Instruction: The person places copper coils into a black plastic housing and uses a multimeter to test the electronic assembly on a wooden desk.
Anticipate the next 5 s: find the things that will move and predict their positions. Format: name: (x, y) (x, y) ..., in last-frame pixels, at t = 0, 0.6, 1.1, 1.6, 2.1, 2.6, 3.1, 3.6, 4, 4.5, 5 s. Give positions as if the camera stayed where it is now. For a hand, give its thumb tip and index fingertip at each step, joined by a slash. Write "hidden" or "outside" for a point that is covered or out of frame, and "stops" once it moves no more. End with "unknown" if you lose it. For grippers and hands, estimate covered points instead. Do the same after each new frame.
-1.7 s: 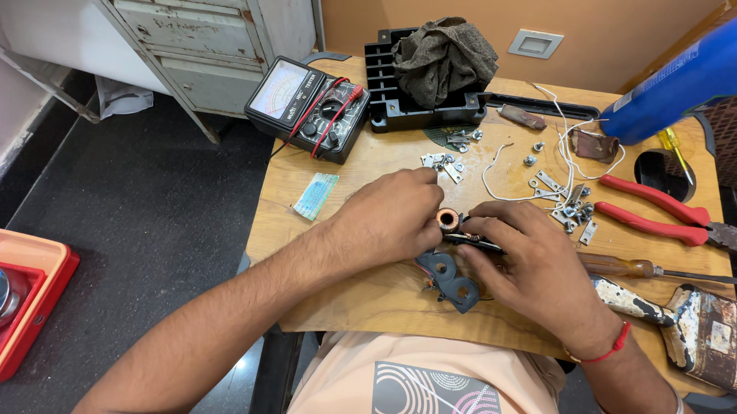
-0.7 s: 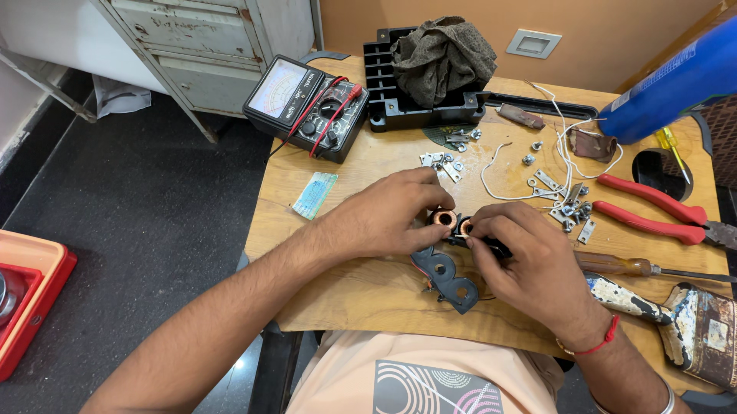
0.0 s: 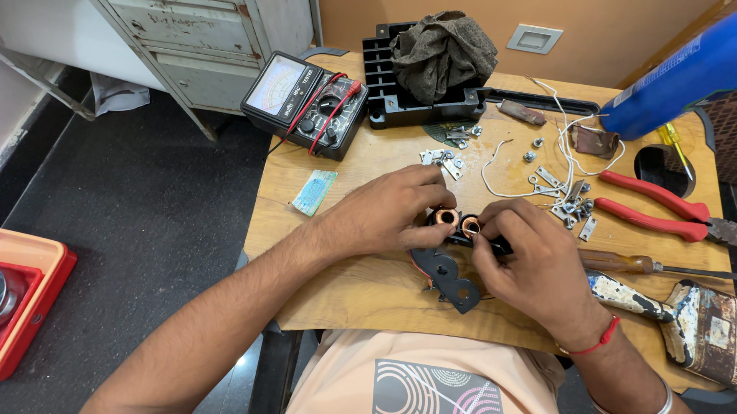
black three-socket coil housing: (470, 236) (463, 235) (462, 237) (459, 234) (463, 235) (465, 234) (467, 237) (482, 236) (480, 238) (492, 242) (498, 243)
copper coil: hidden hidden hidden hidden hidden hidden (503, 275) (503, 275) (503, 276) (510, 278) (526, 262)
left hand: (449, 231)/(446, 211) (433, 235)/(452, 215) (441, 226)/(452, 216) (438, 231)/(444, 222) (448, 235)/(443, 222) (450, 232)/(443, 219) (445, 235)/(444, 224) (480, 240)/(477, 220) (475, 242)/(477, 221) (485, 267)/(489, 239) (484, 258)/(492, 245)
right hand: (480, 238)/(491, 233) (469, 245)/(474, 235) (467, 245)/(474, 237) (467, 249)/(468, 237) (482, 257)/(476, 242) (494, 279)/(465, 235) (506, 259)/(483, 231) (532, 266)/(532, 255) (505, 302)/(513, 269) (492, 282)/(527, 262) (517, 277)/(536, 250)

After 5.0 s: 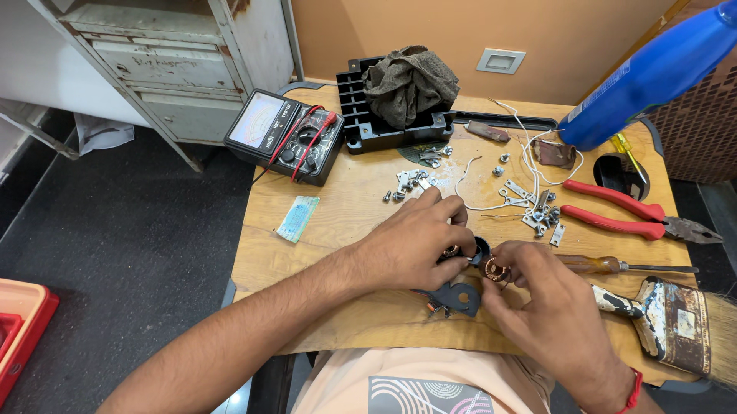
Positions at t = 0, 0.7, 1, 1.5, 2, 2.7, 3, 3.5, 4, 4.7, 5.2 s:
black three-socket coil housing: (470, 253) (462, 255) (455, 254) (452, 256) (448, 254) (449, 259) (450, 256) (456, 257) (446, 255) (452, 254) (455, 253)
copper coil: (496, 269) (487, 265) (480, 255) (472, 255) (466, 253) (467, 255) (467, 254) (472, 256) (465, 251) (469, 250) (470, 250)
yellow tester screwdriver: (626, 152) (626, 152) (626, 152) (626, 152) (626, 152) (626, 152) (626, 152) (626, 152) (605, 143) outside (524, 232)
left hand: (458, 268)/(465, 255) (459, 267)/(462, 258) (459, 264)/(456, 255) (454, 267)/(451, 258) (444, 257)/(447, 248) (445, 263)/(446, 251) (448, 263)/(447, 251) (451, 262)/(448, 248) (446, 258)/(445, 244) (450, 258)/(448, 244) (451, 260)/(452, 244)
right hand: (488, 284)/(503, 257) (484, 283)/(487, 256) (480, 274)/(481, 245) (473, 273)/(474, 254) (478, 265)/(474, 250) (479, 280)/(472, 269) (484, 294)/(470, 266) (527, 224)/(514, 212) (600, 160)/(622, 139) (720, 155)/(723, 153) (496, 257)/(501, 234)

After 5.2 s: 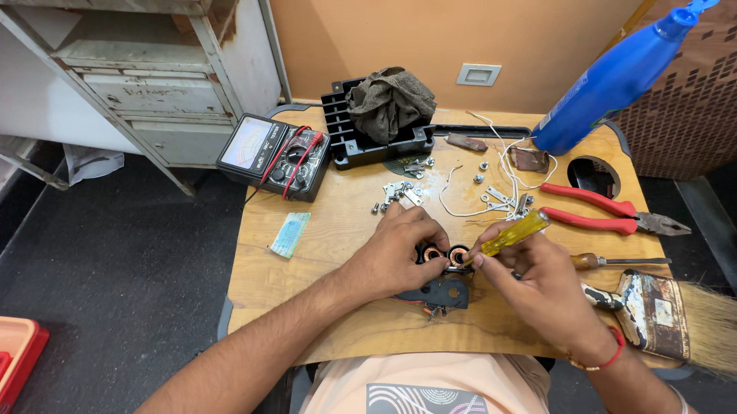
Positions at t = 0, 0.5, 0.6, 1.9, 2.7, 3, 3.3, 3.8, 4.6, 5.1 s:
yellow tester screwdriver: (507, 237) (497, 233) (497, 232) (523, 239) (510, 236) (510, 232) (507, 233) (506, 236) (487, 247) (539, 222)
left hand: (441, 267)/(440, 252) (442, 268)/(440, 252) (442, 269)/(441, 252) (435, 267)/(442, 253) (448, 269)/(450, 253) (449, 268)/(450, 251) (453, 269)/(448, 251) (438, 267)/(450, 243) (442, 267)/(452, 243) (436, 250)/(443, 231)
right hand: (483, 262)/(486, 240) (474, 256)/(477, 237) (473, 255)/(474, 237) (498, 259)/(504, 238) (491, 258)/(493, 240) (489, 255)/(496, 235) (488, 253)/(497, 234) (484, 253)/(496, 237) (472, 269)/(479, 251) (535, 254)/(532, 242)

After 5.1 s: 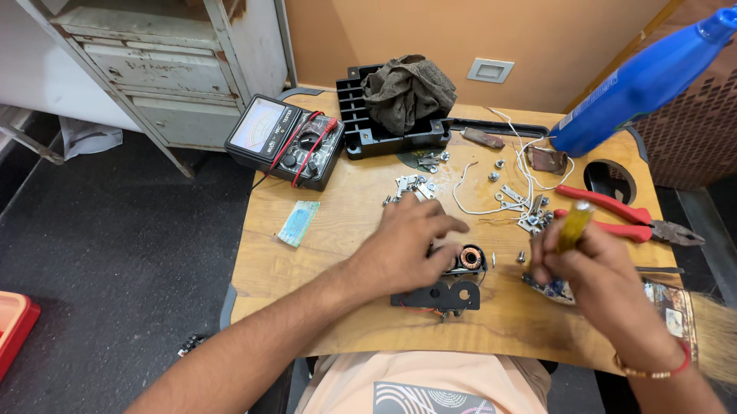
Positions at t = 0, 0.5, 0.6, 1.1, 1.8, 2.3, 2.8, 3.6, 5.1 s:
black three-socket coil housing: (455, 261) (447, 263) (447, 263) (447, 263) (447, 263) (442, 255) (456, 253) (450, 269) (448, 276)
black three-hole cover plate: (436, 296) (436, 296) (436, 296) (439, 292) (427, 277) (428, 274) (451, 275) (448, 261) (446, 266)
yellow tester screwdriver: (572, 228) (534, 251) (526, 240) (531, 251) stops
small green circuit board with wires: (449, 314) (449, 314) (449, 314) (449, 314) (445, 307) (452, 298) (463, 298) (454, 318) (454, 318)
left hand: (455, 249)/(463, 230) (402, 327)/(399, 275) (398, 328)/(397, 276) (402, 309)/(406, 273) (413, 299)/(413, 264) (430, 305)/(434, 250) (441, 301)/(445, 259) (447, 290)/(436, 252) (445, 293)/(439, 251)
right hand: (554, 259)/(552, 247) (532, 271)/(544, 248) (527, 260)/(540, 243) (508, 283)/(511, 261) (443, 299)/(439, 284) (455, 288)/(443, 274) (510, 306)/(501, 278) (500, 296)/(487, 285) (486, 289)/(485, 268)

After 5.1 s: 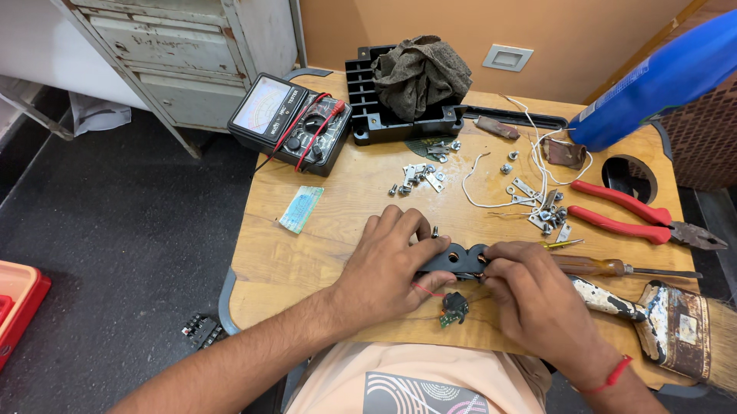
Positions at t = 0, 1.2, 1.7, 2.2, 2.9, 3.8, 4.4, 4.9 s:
black three-socket coil housing: (455, 269) (455, 269) (456, 270) (449, 259) (450, 255) (452, 256) (453, 252) (446, 256)
black three-hole cover plate: (454, 259) (455, 262) (454, 260) (448, 250) (448, 247) (451, 246) (451, 242) (444, 248)
yellow tester screwdriver: (555, 245) (555, 245) (538, 264) (564, 229) (568, 245) (545, 267) (555, 256) (509, 229)
left hand: (450, 286)/(447, 243) (451, 290)/(447, 252) (449, 283)/(457, 246) (441, 273)/(446, 236) (447, 272)/(453, 234) (448, 270)/(461, 230) (446, 270)/(458, 230) (444, 273)/(428, 235)
right hand: (493, 284)/(494, 262) (493, 279)/(503, 256) (534, 257)/(539, 235) (549, 238)/(560, 209) (554, 221)/(542, 195) (631, 173)/(580, 224) (674, 190)/(612, 254) (635, 160)/(586, 219)

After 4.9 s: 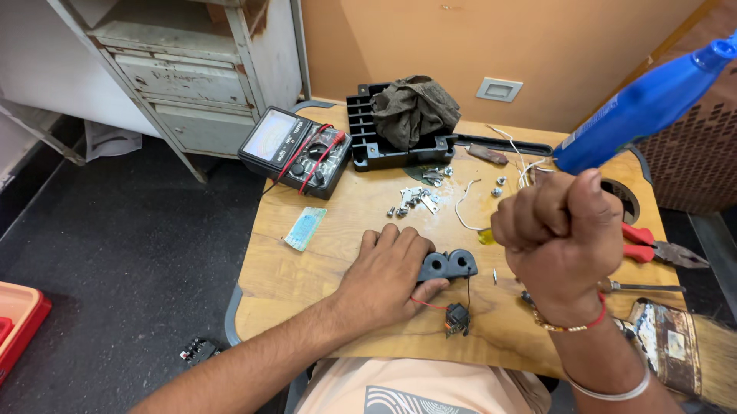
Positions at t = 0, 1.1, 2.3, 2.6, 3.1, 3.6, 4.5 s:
black three-socket coil housing: (443, 270) (443, 270) (444, 264) (444, 263) (445, 258) (426, 250) (424, 257)
black three-hole cover plate: (441, 263) (442, 263) (443, 257) (443, 256) (445, 245) (424, 239) (423, 247)
yellow tester screwdriver: (489, 237) (471, 268) (489, 265) (484, 273) (531, 344) (506, 355) (434, 303)
small green circuit board with wires: (457, 319) (457, 319) (457, 319) (457, 319) (434, 295) (416, 289) (411, 292)
left hand: (442, 287)/(426, 251) (446, 296)/(439, 246) (435, 290)/(460, 261) (429, 289)/(460, 259) (446, 272)/(447, 238) (432, 263)/(432, 236) (427, 262)/(431, 250)
right hand: (604, 181)/(567, 234) (536, 218)/(525, 265) (570, 209)/(548, 255) (542, 225)/(528, 264) (504, 272)/(505, 242) (497, 285)/(518, 281) (461, 275)/(474, 234)

